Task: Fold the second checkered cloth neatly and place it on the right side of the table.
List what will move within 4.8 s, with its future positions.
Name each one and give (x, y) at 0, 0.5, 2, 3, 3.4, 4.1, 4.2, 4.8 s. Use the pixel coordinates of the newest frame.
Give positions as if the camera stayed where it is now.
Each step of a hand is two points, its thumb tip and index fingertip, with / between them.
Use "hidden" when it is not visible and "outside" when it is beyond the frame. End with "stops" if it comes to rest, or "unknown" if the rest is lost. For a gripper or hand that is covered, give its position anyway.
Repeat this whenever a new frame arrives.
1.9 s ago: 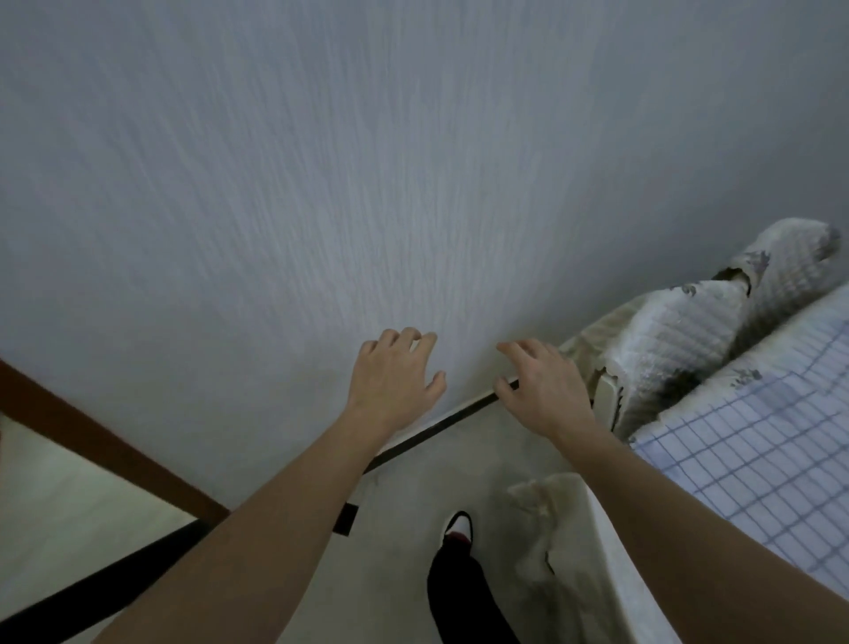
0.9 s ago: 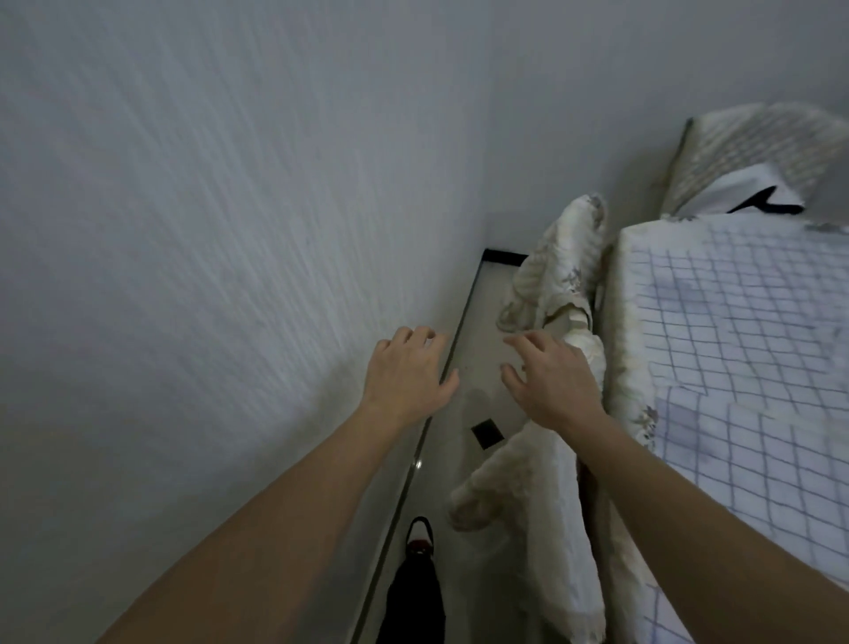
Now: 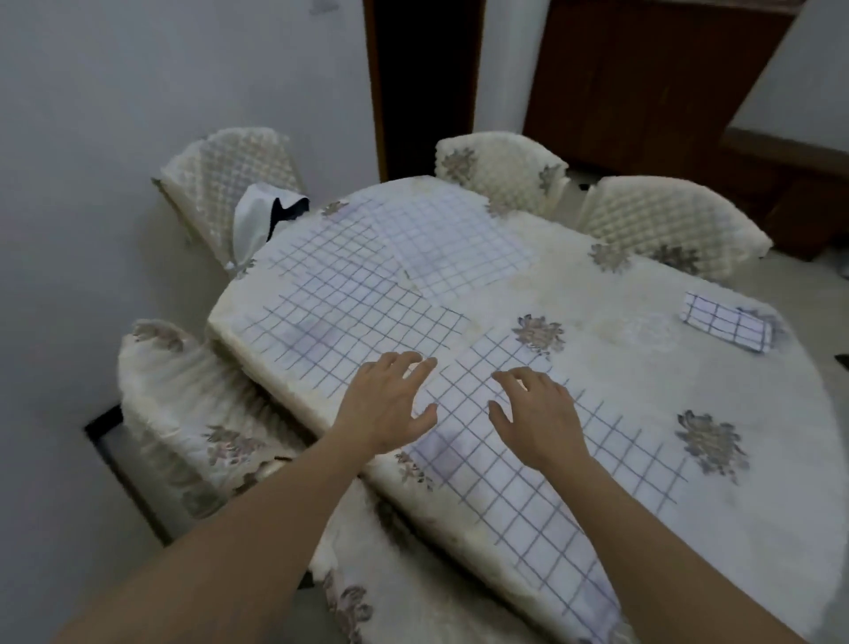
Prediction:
white checkered cloth: (544, 471) (544, 471) (544, 471) (519, 459) (515, 462) (523, 453) (522, 454) (533, 445)
left hand: (433, 408)/(426, 368) (458, 448)/(477, 413) (426, 506)/(449, 480) (407, 461)/(423, 465) (405, 462)/(418, 466) (430, 464)/(438, 452) (432, 454)/(430, 448) (482, 388)/(482, 386)
right hand: (494, 408)/(499, 383) (537, 459)/(550, 436) (491, 567)/(510, 521) (564, 618)/(558, 558) (573, 639)/(559, 573) (578, 537)/(583, 515) (570, 550)/(575, 528) (615, 479)/(617, 469)

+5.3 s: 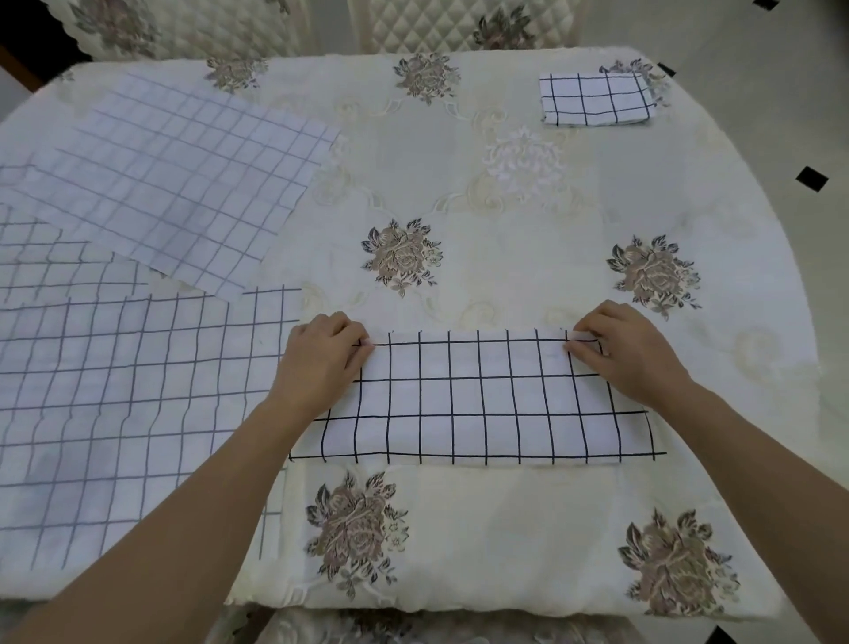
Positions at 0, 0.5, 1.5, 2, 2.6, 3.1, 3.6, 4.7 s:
white checkered cloth: (475, 396) (475, 396) (475, 393) (473, 395) (476, 394) (500, 418) (500, 415) (548, 414)
left hand: (366, 342)/(357, 346) (420, 391)/(408, 351) (408, 412)/(388, 358) (443, 393)/(428, 338) (453, 381)/(445, 326) (627, 394)/(649, 386) (635, 396)/(664, 389) (743, 350)/(729, 345)
right hand: (571, 347)/(580, 340) (520, 376)/(530, 346) (513, 407)/(538, 356) (483, 389)/(511, 339) (634, 390)/(663, 347) (653, 420)/(671, 413) (642, 418)/(660, 435) (747, 393)/(777, 437)

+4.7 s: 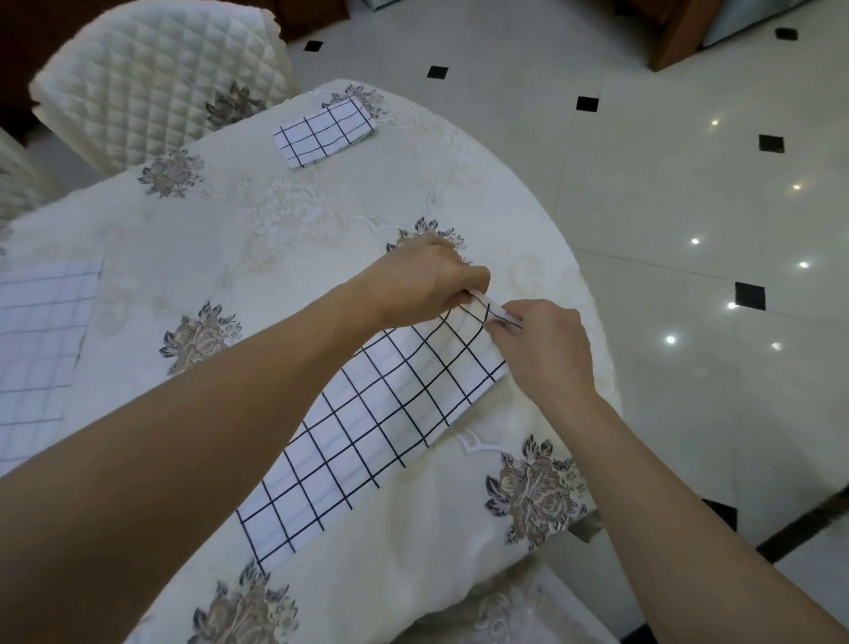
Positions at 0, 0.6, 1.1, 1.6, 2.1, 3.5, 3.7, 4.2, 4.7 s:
white checkered cloth: (371, 422) (268, 474) (287, 462) (309, 460) (299, 460) (309, 454) (300, 457) (307, 455) (308, 453)
left hand: (468, 292)/(464, 292) (292, 364)/(316, 355) (228, 457)/(243, 446) (219, 475)/(232, 463) (201, 478)/(207, 451) (291, 458)/(249, 420) (296, 469)/(248, 433) (308, 478)/(257, 440) (308, 478)/(256, 441)
right hand: (496, 322)/(520, 349) (356, 416)/(345, 398) (284, 523)/(274, 498) (291, 558)/(284, 534) (261, 579)/(262, 548) (311, 425)/(330, 358) (303, 445)/(328, 372) (336, 454)/(361, 383) (330, 418)/(347, 356)

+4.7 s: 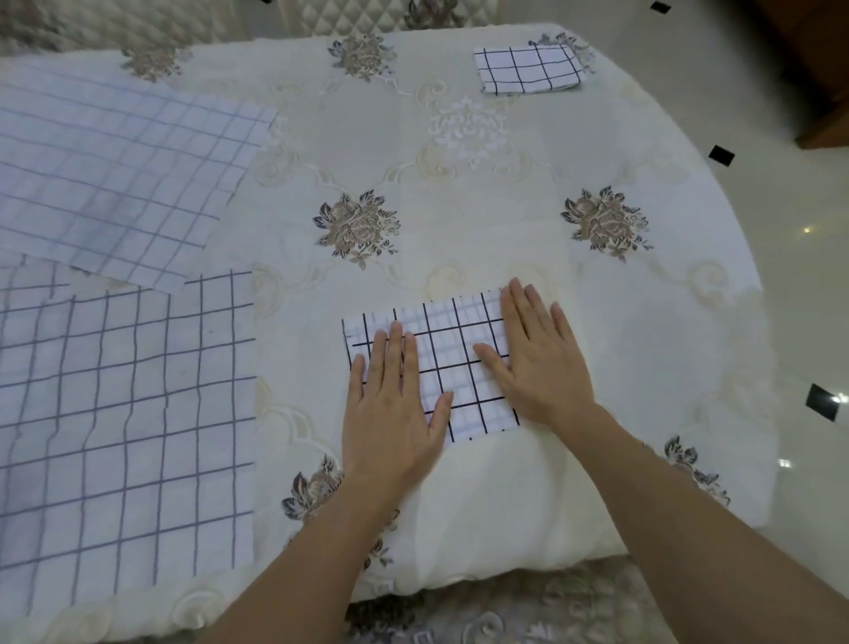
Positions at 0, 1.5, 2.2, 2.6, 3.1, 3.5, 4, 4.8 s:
white checkered cloth: (447, 368) (459, 390) (511, 373) (485, 382) (508, 388) (514, 386) (520, 388) (507, 384)
left hand: (444, 391)/(402, 337) (530, 344)/(549, 341) (563, 300)/(568, 305) (465, 330)/(482, 337) (482, 345)/(499, 352) (475, 349)/(492, 351) (473, 383)/(496, 376) (447, 383)/(456, 380)
right hand: (482, 343)/(511, 290) (541, 376)/(559, 378) (599, 348)/(582, 357) (520, 424)/(522, 376) (551, 416)/(573, 384) (558, 412)/(584, 372) (572, 412)/(586, 373) (570, 416)/(578, 378)

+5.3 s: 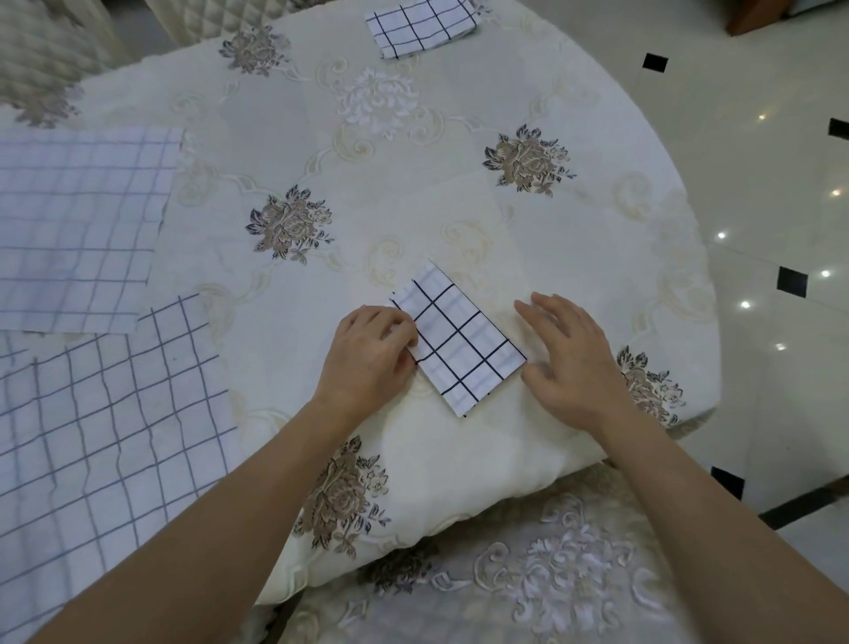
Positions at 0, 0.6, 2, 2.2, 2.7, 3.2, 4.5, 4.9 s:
white checkered cloth: (456, 339) (442, 333) (456, 341) (451, 331) (439, 336) stops
left hand: (395, 353)/(405, 348) (412, 345)/(408, 345) (443, 316)/(448, 265) (440, 310)/(422, 252) (443, 346)/(395, 313) (438, 352)/(391, 314) (406, 371)/(404, 370) (409, 365)/(407, 368)
right hand: (530, 361)/(522, 307) (445, 363)/(471, 303) (454, 395)/(494, 336) (455, 387)/(494, 344) (431, 339)/(426, 283) (421, 334)/(417, 279) (470, 299)/(484, 296) (457, 314)/(466, 314)

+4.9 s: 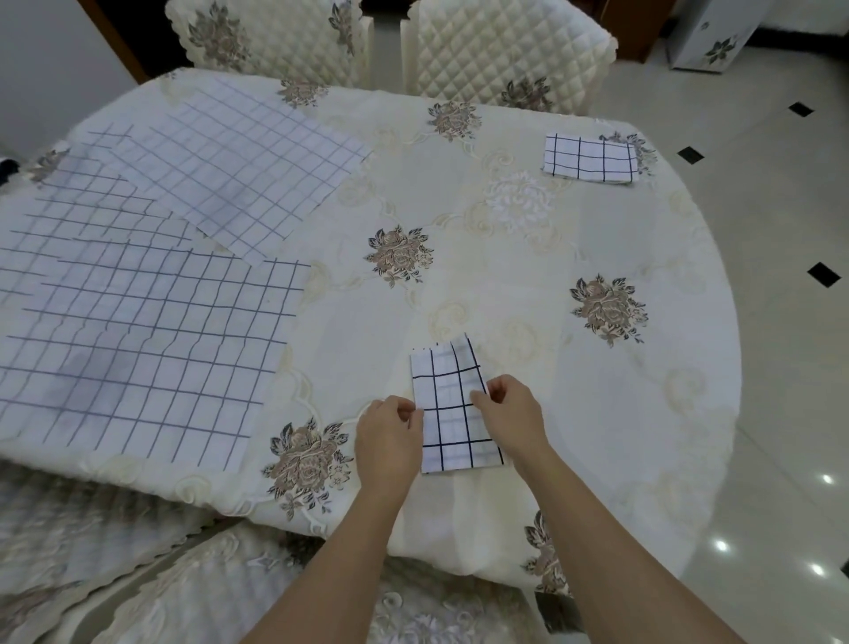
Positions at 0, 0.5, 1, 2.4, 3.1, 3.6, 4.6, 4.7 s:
white checkered cloth: (454, 406) (464, 401) (498, 436) outside outside outside (752, 79) (740, 92)
left hand: (417, 409)/(414, 409) (411, 377)/(448, 396) (450, 401)/(449, 440) outside outside outside (739, 79)/(746, 98) (729, 99)/(737, 115)
right hand: (475, 393)/(482, 398) (496, 393)/(490, 393) (553, 414)/(536, 447) outside outside outside (750, 51)/(753, 73) (735, 63)/(740, 82)

